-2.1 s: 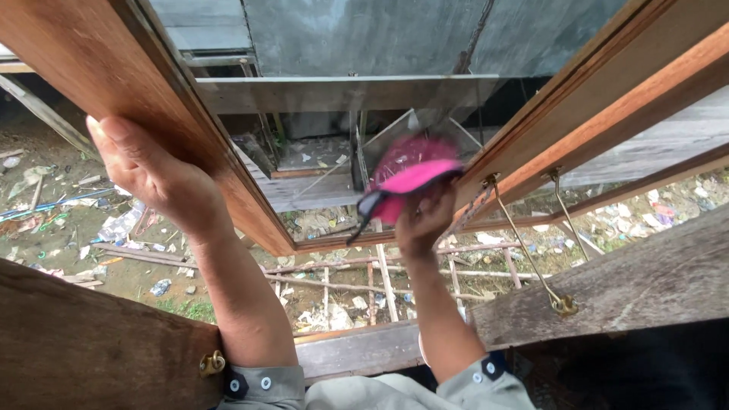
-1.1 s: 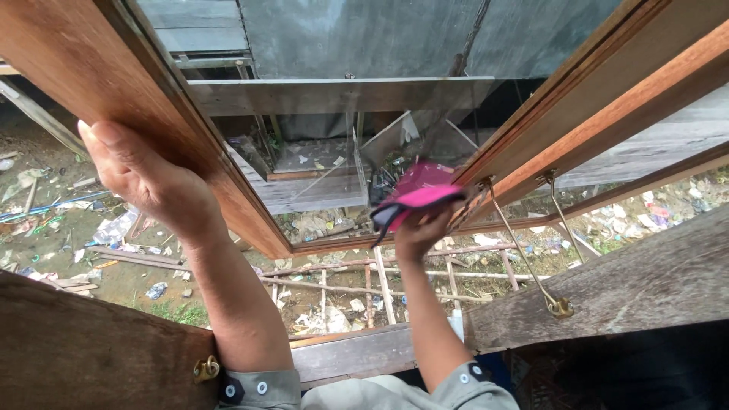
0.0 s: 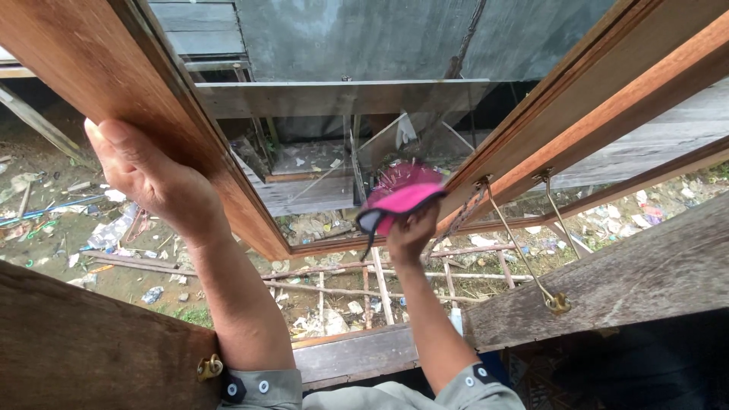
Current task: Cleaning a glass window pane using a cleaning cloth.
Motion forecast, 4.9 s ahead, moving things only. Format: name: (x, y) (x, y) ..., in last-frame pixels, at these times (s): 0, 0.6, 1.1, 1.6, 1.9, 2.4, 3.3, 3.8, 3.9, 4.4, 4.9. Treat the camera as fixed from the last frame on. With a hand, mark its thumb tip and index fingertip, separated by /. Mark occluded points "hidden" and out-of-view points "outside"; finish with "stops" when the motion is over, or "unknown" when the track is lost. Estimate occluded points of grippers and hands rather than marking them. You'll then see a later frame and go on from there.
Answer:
pink cleaning mitt with black trim: (399, 205) (380, 223) (383, 208) (407, 175) (388, 215) (454, 158) (427, 173) (393, 204) (401, 180) (374, 226) (377, 193)
left hand: (112, 139)/(147, 119) (109, 140)/(132, 104) (110, 134)/(142, 110) (116, 137)/(145, 111) (119, 137)/(144, 110) (116, 142)/(136, 110) (114, 140)/(135, 108) (107, 134)/(143, 114) (109, 133)/(146, 114) (107, 136)/(144, 113) (106, 133)/(137, 106)
right hand: (400, 199)/(420, 187) (376, 219)/(389, 211) (386, 206)/(398, 198) (407, 174)/(422, 162) (392, 212)/(410, 198) (457, 164)/(483, 152) (437, 172)/(462, 159) (397, 196)/(411, 187) (408, 175)/(416, 166) (372, 225)/(384, 215) (384, 188)/(390, 181)

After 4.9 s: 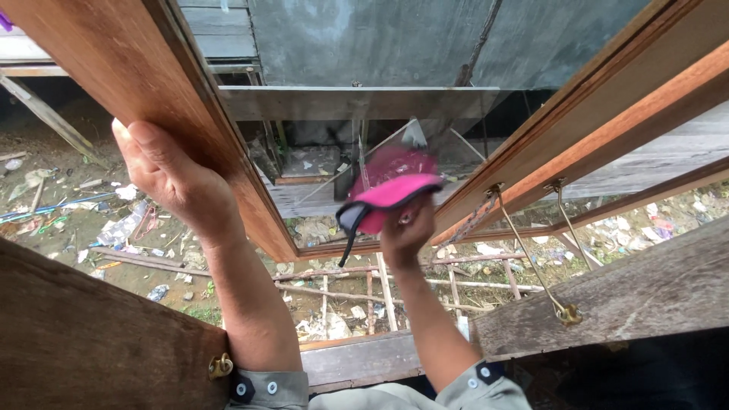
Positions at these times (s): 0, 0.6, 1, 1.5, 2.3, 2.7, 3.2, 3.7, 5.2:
pink cleaning mitt with black trim: (387, 199) (389, 182) (366, 228) (374, 184) (368, 188) (347, 227) (348, 214) (359, 177) (323, 191)
left hand: (133, 136)/(161, 110) (130, 136)/(166, 117) (134, 134)/(159, 107) (132, 136)/(159, 109) (131, 136)/(162, 116) (125, 135)/(156, 111) stops
right hand: (393, 195)/(400, 188) (398, 178)/(409, 174) (362, 230)/(377, 219) (384, 179)/(405, 174) (375, 183)/(395, 180) (350, 224)/(358, 218) (351, 215)/(361, 208) (363, 175)/(374, 172) (335, 186)/(337, 178)

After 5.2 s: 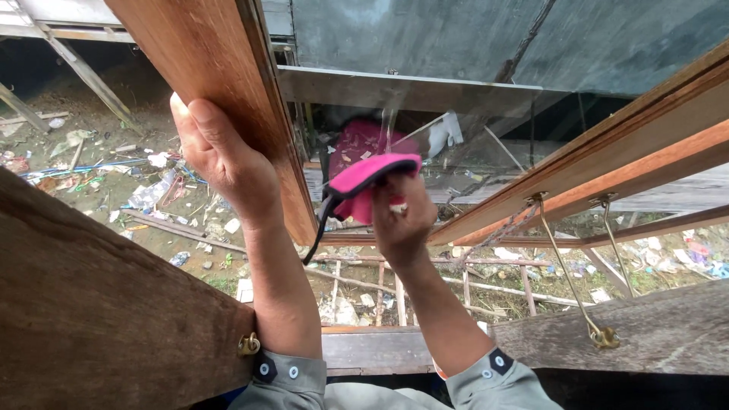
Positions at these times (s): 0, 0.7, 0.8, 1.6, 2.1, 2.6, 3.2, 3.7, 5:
pink cleaning mitt with black trim: (368, 182) (368, 173) (364, 169) (346, 164) (342, 217) (340, 188) (352, 155) (341, 220) (343, 156)
right hand: (382, 178)/(383, 171) (375, 171)/(378, 165) (366, 165)/(369, 153) (350, 167)/(354, 156) (328, 223)/(327, 216) (318, 190)/(321, 184) (346, 144)/(341, 131) (328, 227)/(325, 224) (329, 157)/(330, 148)

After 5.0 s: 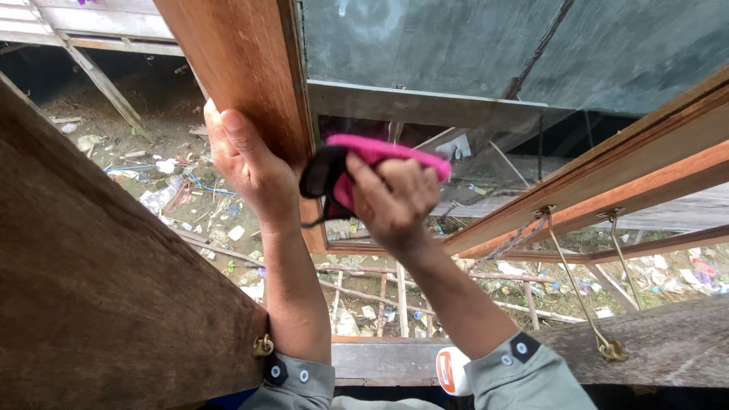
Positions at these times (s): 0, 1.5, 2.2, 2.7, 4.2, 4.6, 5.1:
pink cleaning mitt with black trim: (364, 167) (370, 171) (377, 191) (370, 230) (426, 229) (460, 208) (428, 227)
left hand: (227, 119)/(242, 87) (229, 120)/(251, 92) (228, 121)/(248, 93) (233, 122)/(248, 87) (233, 122)/(254, 97) (234, 124)/(247, 96) (229, 125)/(246, 99)
right hand: (351, 168)/(352, 160) (349, 173)/(354, 167) (358, 188)/(365, 185) (352, 236)/(353, 230) (421, 224)/(423, 227) (472, 189)/(471, 189) (440, 216)/(447, 215)

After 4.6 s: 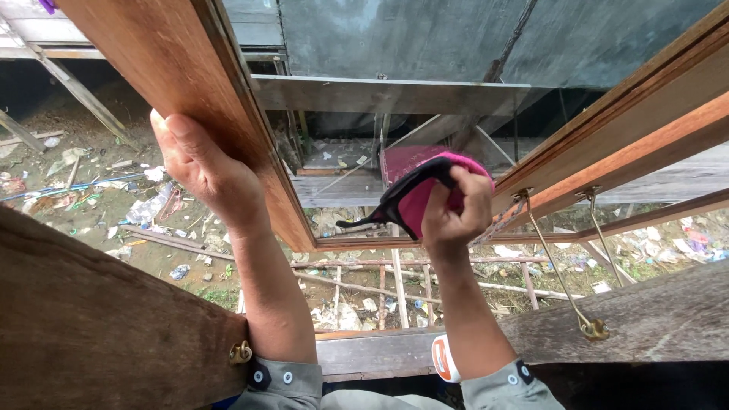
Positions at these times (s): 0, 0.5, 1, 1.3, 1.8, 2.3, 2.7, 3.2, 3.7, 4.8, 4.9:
pink cleaning mitt with black trim: (433, 194) (406, 216) (417, 218) (460, 191) (420, 229) (447, 210) (431, 222) (424, 227) (448, 207) (435, 215) (444, 201)
left hand: (174, 128)/(192, 98) (170, 130)/(191, 101) (175, 132)/(189, 98) (177, 134)/(168, 97) (171, 144)/(135, 116) (182, 144)/(160, 102) (182, 143)/(153, 102) (184, 140)/(159, 99) (174, 142)/(134, 100) (177, 139)/(157, 95) (179, 138)/(165, 93)
right hand: (442, 174)/(442, 173) (417, 203)/(424, 201) (435, 211)/(444, 208) (490, 179)/(499, 174) (436, 222)/(443, 219) (461, 203)/(473, 202) (441, 212)/(459, 212) (421, 217)/(452, 216) (457, 198)/(475, 196) (436, 209)/(463, 205) (451, 196)/(466, 190)

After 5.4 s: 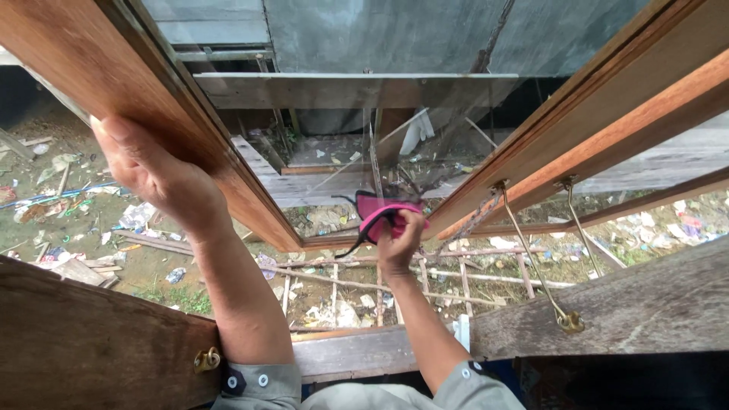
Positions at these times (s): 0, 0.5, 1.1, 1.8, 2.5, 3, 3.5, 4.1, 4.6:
pink cleaning mitt with black trim: (388, 220) (414, 207) (435, 182) (432, 188) (427, 195) (400, 226) (421, 202) (455, 162) (446, 179)
left hand: (114, 137)/(110, 95) (109, 133)/(133, 105) (107, 131)/(143, 112) (107, 130)/(146, 119) (104, 129)/(143, 108) (100, 128)/(134, 101) (96, 128)/(140, 111) (92, 129)/(133, 104) (83, 122)/(130, 97)
right hand: (381, 216)/(397, 211) (414, 205)/(431, 202) (440, 181)/(458, 177) (437, 180)/(458, 177) (428, 188)/(454, 183) (399, 219)/(427, 213) (416, 197)/(441, 194) (458, 161)/(478, 152) (431, 178)/(452, 165)

